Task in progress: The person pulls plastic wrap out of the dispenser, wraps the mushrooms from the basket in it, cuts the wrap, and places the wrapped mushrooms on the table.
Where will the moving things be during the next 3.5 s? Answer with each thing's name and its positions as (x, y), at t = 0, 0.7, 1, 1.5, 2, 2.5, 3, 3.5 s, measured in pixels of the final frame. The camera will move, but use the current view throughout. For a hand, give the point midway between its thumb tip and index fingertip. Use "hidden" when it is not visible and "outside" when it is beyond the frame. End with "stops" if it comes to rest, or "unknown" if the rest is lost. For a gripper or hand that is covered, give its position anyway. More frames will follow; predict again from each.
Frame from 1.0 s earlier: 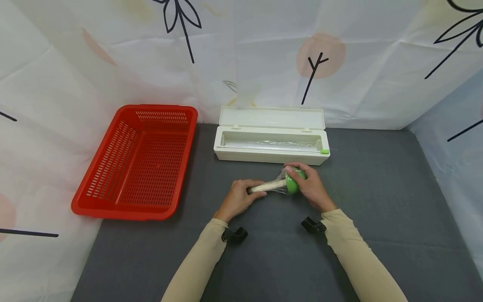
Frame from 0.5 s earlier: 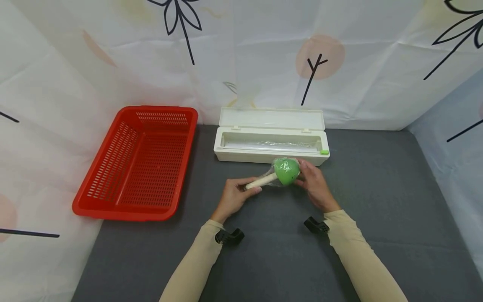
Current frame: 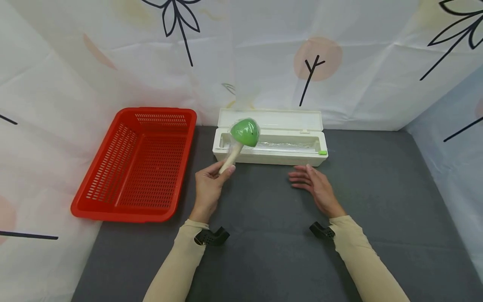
green-capped toy mushroom in plastic wrap: (239, 143) (173, 114) (145, 106) (145, 109) (159, 124) (167, 129) (173, 137) (175, 139)
left hand: (230, 163) (172, 136) (146, 127) (142, 127) (151, 140) (160, 144) (161, 151) (161, 152)
right hand: (301, 167) (306, 171) (310, 172) (313, 173) (313, 175) (310, 174) stops

